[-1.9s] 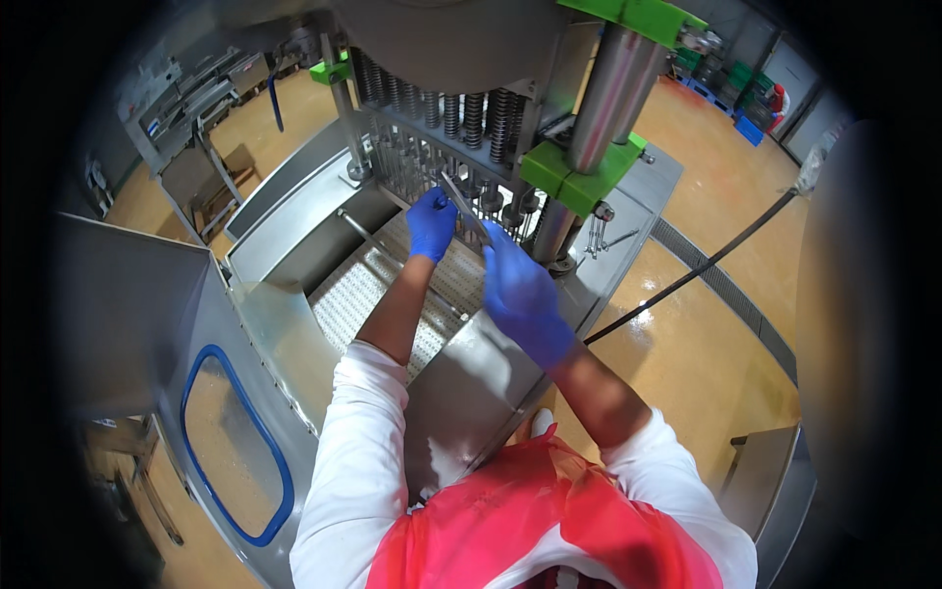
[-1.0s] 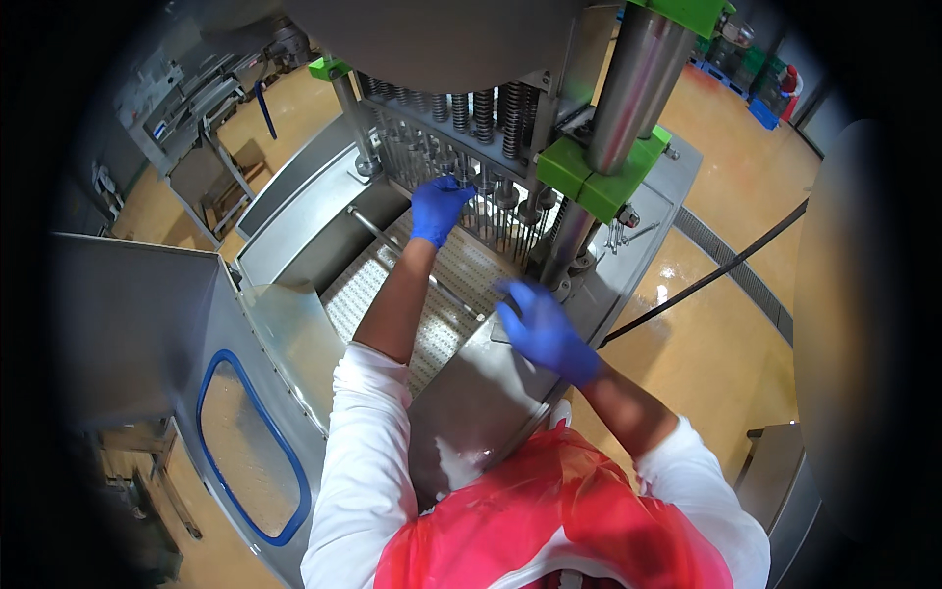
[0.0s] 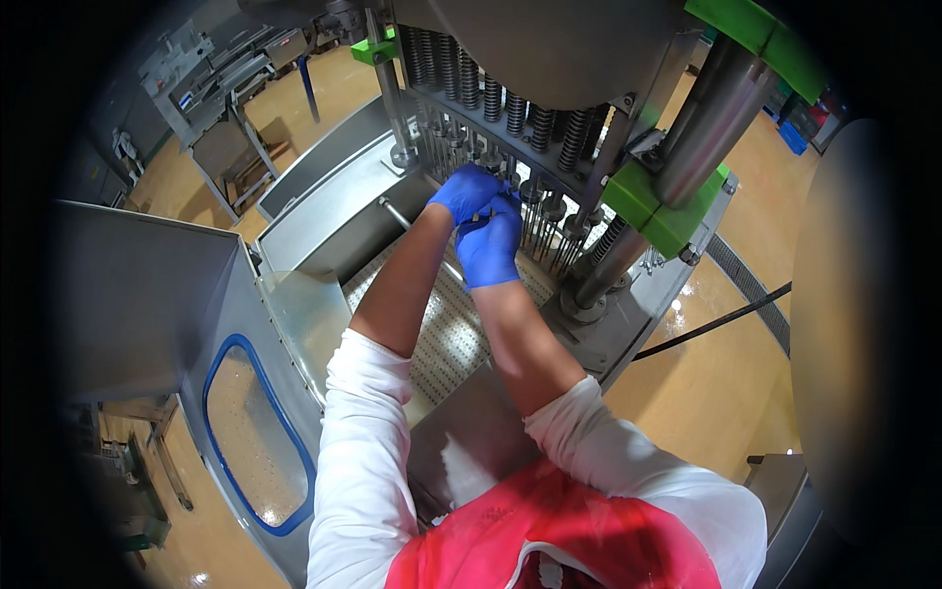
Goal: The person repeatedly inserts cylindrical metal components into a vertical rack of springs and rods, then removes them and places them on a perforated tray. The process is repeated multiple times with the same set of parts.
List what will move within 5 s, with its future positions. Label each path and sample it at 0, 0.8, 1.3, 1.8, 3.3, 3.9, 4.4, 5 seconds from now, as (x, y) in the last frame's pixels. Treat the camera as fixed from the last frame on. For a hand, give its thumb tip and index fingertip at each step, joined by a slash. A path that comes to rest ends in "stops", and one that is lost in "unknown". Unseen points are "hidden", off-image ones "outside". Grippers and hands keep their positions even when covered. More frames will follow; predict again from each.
left hand: (505, 189)/(494, 192) (519, 110)/(508, 91) (518, 113)/(518, 93) (514, 108)/(506, 102) (523, 89)/(514, 75) (487, 74)/(490, 69) (490, 81)/(487, 76) (466, 90)/(461, 83)
right hand: (483, 197)/(501, 180) (484, 199)/(501, 185) (488, 195)/(505, 179) (510, 327)/(499, 290) (473, 187)/(486, 206) (450, 190)/(462, 204) (462, 174)/(466, 187) (594, 433)/(587, 420)

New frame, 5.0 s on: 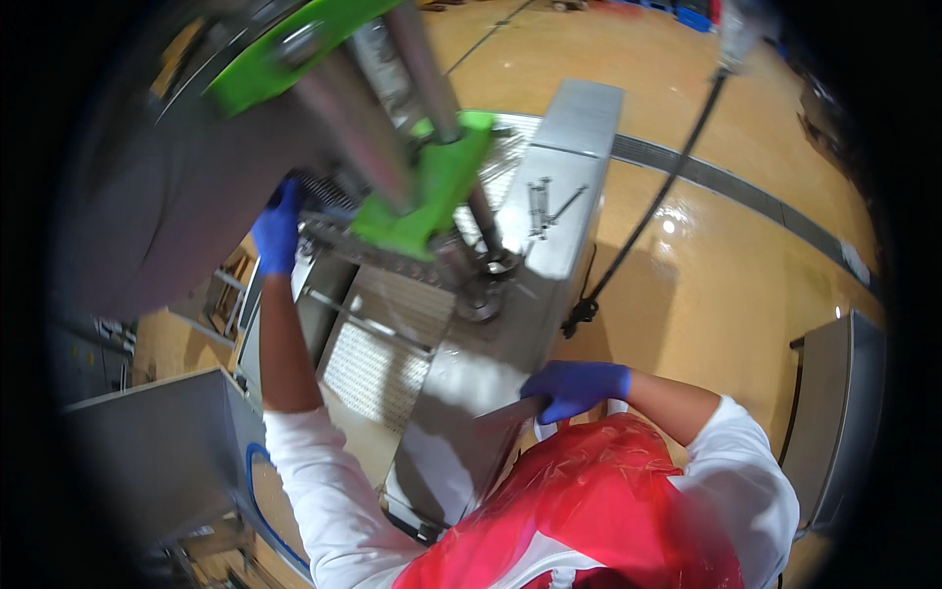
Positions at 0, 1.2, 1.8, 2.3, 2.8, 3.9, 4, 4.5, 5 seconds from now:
flat metal plate: (509, 414) (548, 161) (531, 169) (545, 160) stops
left hand: (286, 193)/(284, 187) (544, 188)/(524, 183) (526, 201)/(513, 211) (537, 203)/(528, 208) (584, 146)/(580, 151) (591, 108)/(593, 111) (594, 106)/(594, 108) stops
right hand: (538, 420)/(531, 409) (750, 291)/(747, 295) (708, 189)/(708, 191) (603, 105)/(597, 106) (596, 100)/(599, 99) (442, 151)/(435, 155) (444, 161)/(435, 165) (444, 166)/(440, 169) (426, 173)/(433, 174)

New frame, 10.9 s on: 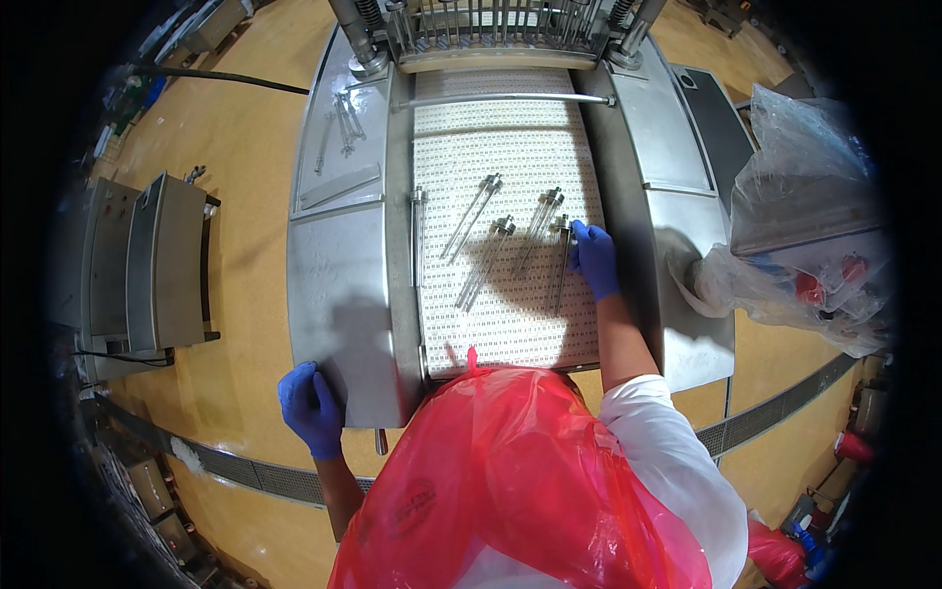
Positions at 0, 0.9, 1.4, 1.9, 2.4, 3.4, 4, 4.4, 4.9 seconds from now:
metal needle cluster with cylindrical head: (562, 255) (562, 254) (565, 255) (569, 255) (574, 219) (613, 28) stops
right hand: (576, 225)/(575, 239) (577, 225)/(576, 238) (575, 227)/(576, 238) (572, 232)/(587, 234) (566, 193)/(581, 191) (604, 22)/(621, 23) stops

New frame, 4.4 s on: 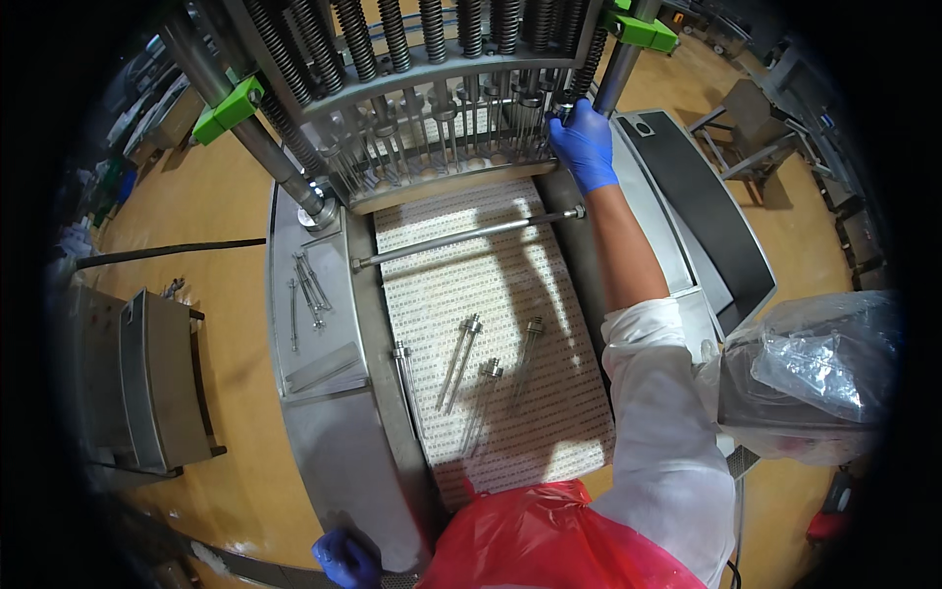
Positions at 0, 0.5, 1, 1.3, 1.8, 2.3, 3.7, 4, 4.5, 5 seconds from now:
metal needle cluster with cylindrical head: (561, 125) (563, 122) (557, 124) (555, 127) (550, 131) (541, 119) (546, 119) (548, 121) (541, 118) (540, 119)
left hand: (347, 544)/(347, 538) (348, 543)/(347, 536) (347, 543)/(349, 536) (343, 541)/(343, 536) (346, 541)/(345, 536) (346, 535)/(341, 532) (561, 6)/outside (569, 5)/outside (573, 4)/(560, 2) (565, 4)/outside
right hand: (553, 117)/(571, 114) (554, 120)/(570, 112) (545, 114)/(561, 111) (555, 118)/(563, 116) (558, 148)/(551, 148) (547, 125)/(542, 120) (561, 106)/(550, 102) (567, 106)/(554, 103) (563, 108)/(556, 103) (559, 115)/(553, 107)

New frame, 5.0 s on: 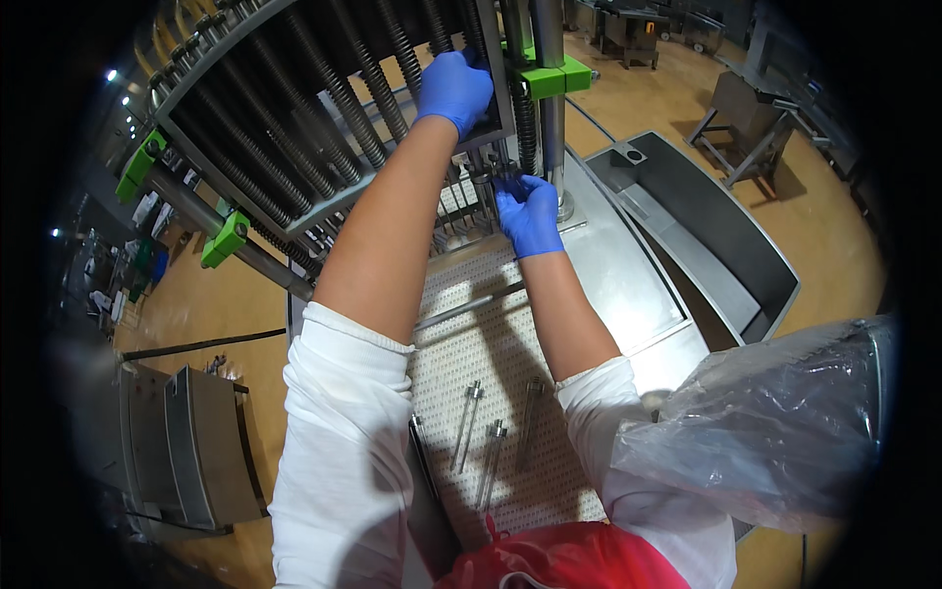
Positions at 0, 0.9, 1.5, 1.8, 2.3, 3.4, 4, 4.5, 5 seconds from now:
flat metal plate: (341, 438) (341, 438) (341, 438) (341, 438) (399, 373) (477, 123) stops
thin metal pin tool: hidden hidden (431, 233) (315, 325) (454, 384) (518, 192) (510, 179) (514, 198) (513, 212)
left hand: (482, 74)/(478, 69) (484, 69)/(479, 71) (404, 256)/(410, 234) (303, 345)/(301, 330) (405, 401)/(401, 403) (466, 65)/(463, 54) (469, 64)/(467, 59) (464, 61)/(460, 57) (473, 68)/(467, 67)
right hand: (524, 177)/(518, 170) (521, 179)/(523, 169) (421, 438)/(422, 427) (365, 433)/(355, 418) (413, 395)/(411, 366) (521, 191)/(529, 194) (518, 191)/(518, 192) (520, 192)/(526, 199) (520, 225)/(510, 222)

